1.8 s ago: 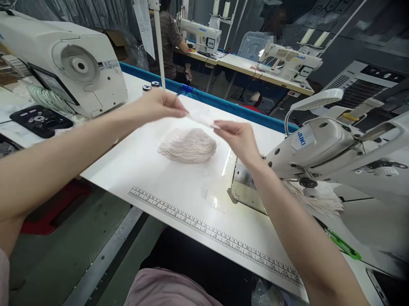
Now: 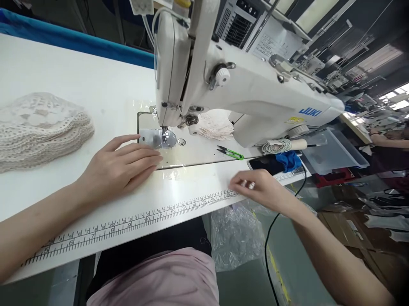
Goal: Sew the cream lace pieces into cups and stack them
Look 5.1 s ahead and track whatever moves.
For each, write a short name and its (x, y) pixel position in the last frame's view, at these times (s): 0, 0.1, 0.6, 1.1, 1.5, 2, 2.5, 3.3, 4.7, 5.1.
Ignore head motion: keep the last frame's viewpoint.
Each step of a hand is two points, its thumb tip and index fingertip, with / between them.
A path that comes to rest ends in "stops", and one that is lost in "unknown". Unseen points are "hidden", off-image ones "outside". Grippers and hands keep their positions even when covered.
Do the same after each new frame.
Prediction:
cream lace piece: (215, 124) (215, 124) (207, 122) (209, 121) (217, 121) (152, 191) (158, 177) (159, 175) (174, 179) (175, 169)
left hand: (154, 169)/(170, 163) (152, 165)/(166, 161) (150, 161)/(159, 155) (149, 159)/(159, 153) (148, 157)/(157, 151) (156, 165)/(150, 166) (161, 160)/(147, 158) (149, 158)/(145, 165) (162, 164)/(157, 167) (165, 161)/(170, 152)
right hand: (231, 186)/(230, 191) (223, 158)/(220, 161) (204, 129)/(204, 129) (209, 128)/(211, 130) (203, 128)/(201, 130) (146, 187)/(143, 187) (161, 157)/(163, 156) (169, 159)/(162, 158) (169, 151)/(167, 156) (168, 143)/(168, 145)

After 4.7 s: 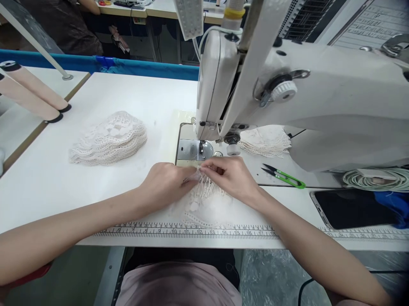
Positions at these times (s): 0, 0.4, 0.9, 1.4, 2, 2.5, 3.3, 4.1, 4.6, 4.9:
cream lace piece: (204, 198) (207, 187) (205, 178) (205, 176) (205, 174) (206, 171) (206, 160) (204, 167) (203, 163) (203, 160)
left hand: (195, 178)/(189, 180) (198, 176)/(204, 167) (200, 174)/(204, 161) (202, 173)/(203, 157) (201, 172)/(203, 157) (199, 168)/(203, 155) (196, 165)/(201, 162) (193, 176)/(203, 171) (194, 174)/(204, 168) (195, 167)/(204, 161)
right hand: (203, 166)/(200, 171) (204, 157)/(203, 158) (206, 163)/(207, 154) (208, 160)/(208, 152) (210, 161)/(209, 152) (216, 161)/(211, 156) (215, 166)/(208, 164) (217, 174)/(209, 177) (217, 169)/(209, 173) (217, 164)/(210, 166)

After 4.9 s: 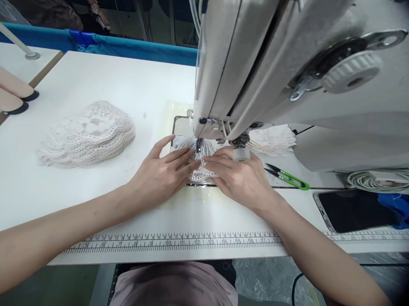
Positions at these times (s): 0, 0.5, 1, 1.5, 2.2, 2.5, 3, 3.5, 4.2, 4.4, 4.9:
cream lace piece: (201, 161) (200, 158) (200, 156) (200, 157) (199, 156) (199, 156) (198, 155) (200, 158) (199, 158) (199, 156) (197, 147)
left hand: (192, 170)/(202, 163) (190, 164)/(202, 159) (196, 165)/(196, 170) (195, 168)/(197, 172) (197, 157)/(191, 173) (196, 155)/(197, 166) (197, 155)/(195, 168) (193, 168)/(194, 174) (191, 178)/(202, 170) (192, 177)/(202, 169) (193, 166)/(202, 159)
right hand: (217, 166)/(209, 167) (213, 162)/(203, 161) (207, 163)/(201, 162) (210, 161)/(201, 160) (209, 155)/(202, 156) (202, 164)/(202, 156) (207, 162)/(201, 157) (211, 164)/(202, 164) (211, 169)/(206, 174) (210, 169)/(206, 174) (208, 160)/(204, 159)

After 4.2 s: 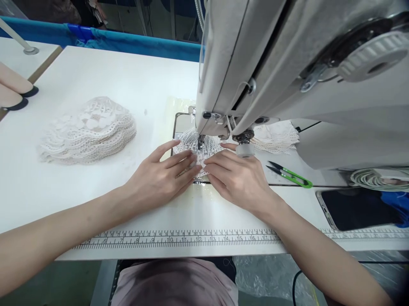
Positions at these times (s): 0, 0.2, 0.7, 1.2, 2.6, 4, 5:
cream lace piece: (201, 155) (201, 153) (198, 144) (197, 140) (193, 128) (202, 177) (201, 162)
left hand: (192, 175)/(203, 167) (193, 174)/(203, 166) (194, 163)/(203, 156) (194, 170)/(201, 161) (190, 154)/(199, 144) (201, 173)/(205, 157) (196, 172)/(200, 162)
right hand: (213, 166)/(207, 171) (212, 166)/(208, 171) (209, 157)/(205, 156) (215, 162)/(203, 155) (220, 157)/(207, 149) (218, 158)/(208, 151) (216, 167)/(204, 166)

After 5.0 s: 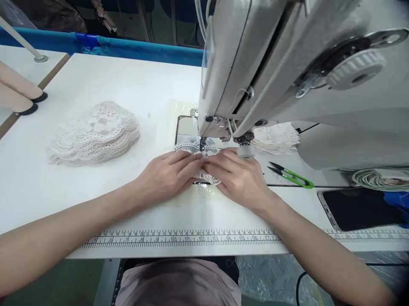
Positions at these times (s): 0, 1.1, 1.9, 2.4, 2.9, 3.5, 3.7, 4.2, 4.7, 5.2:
cream lace piece: (204, 163) (202, 159) (202, 153) (199, 147) (197, 143) (195, 135) (194, 133) (177, 153) (187, 177) (193, 186)
left hand: (199, 173)/(203, 163) (191, 167)/(203, 159) (193, 170)/(204, 161) (200, 180)/(204, 164) (198, 173)/(202, 161) (198, 165)/(200, 149) (197, 164)/(200, 146) (202, 200)/(203, 186) (181, 151)/(171, 148) (188, 159)/(179, 155)
right hand: (219, 168)/(206, 168) (223, 166)/(207, 167) (214, 165)/(203, 163) (211, 165)/(205, 162) (209, 163)/(207, 160) (208, 160)/(206, 154) (210, 160)/(209, 153) (220, 160)/(209, 155) (218, 177)/(215, 191) (231, 162)/(212, 160)

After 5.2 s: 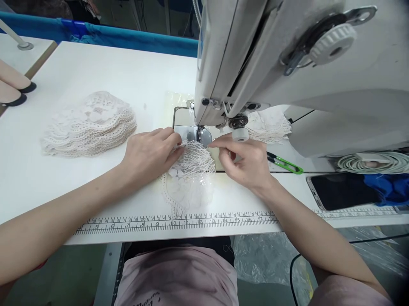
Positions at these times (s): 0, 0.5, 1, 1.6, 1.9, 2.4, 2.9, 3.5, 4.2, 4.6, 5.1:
cream lace piece: (190, 173) (195, 173) (198, 179) (198, 184) (199, 185) (212, 195) (213, 180) (210, 171) (207, 162) (209, 160) (207, 152)
left hand: (185, 148)/(176, 145) (188, 144)/(185, 149) (194, 157)/(192, 159) (191, 158)/(191, 164) (191, 160)/(192, 164) (203, 179)/(201, 185) (196, 163)/(201, 161) (197, 162)/(202, 152) (200, 161)/(204, 149) (201, 159)/(204, 146) (195, 151)/(199, 146)
right hand: (227, 148)/(208, 148) (209, 159)/(197, 138) (201, 159)/(198, 159) (205, 164)/(197, 158) (207, 163)/(199, 161) (206, 175)/(205, 178) (208, 147)/(205, 149) (206, 149)/(206, 139) (210, 145)/(207, 136) (212, 143)/(209, 134) (214, 146)/(210, 146)

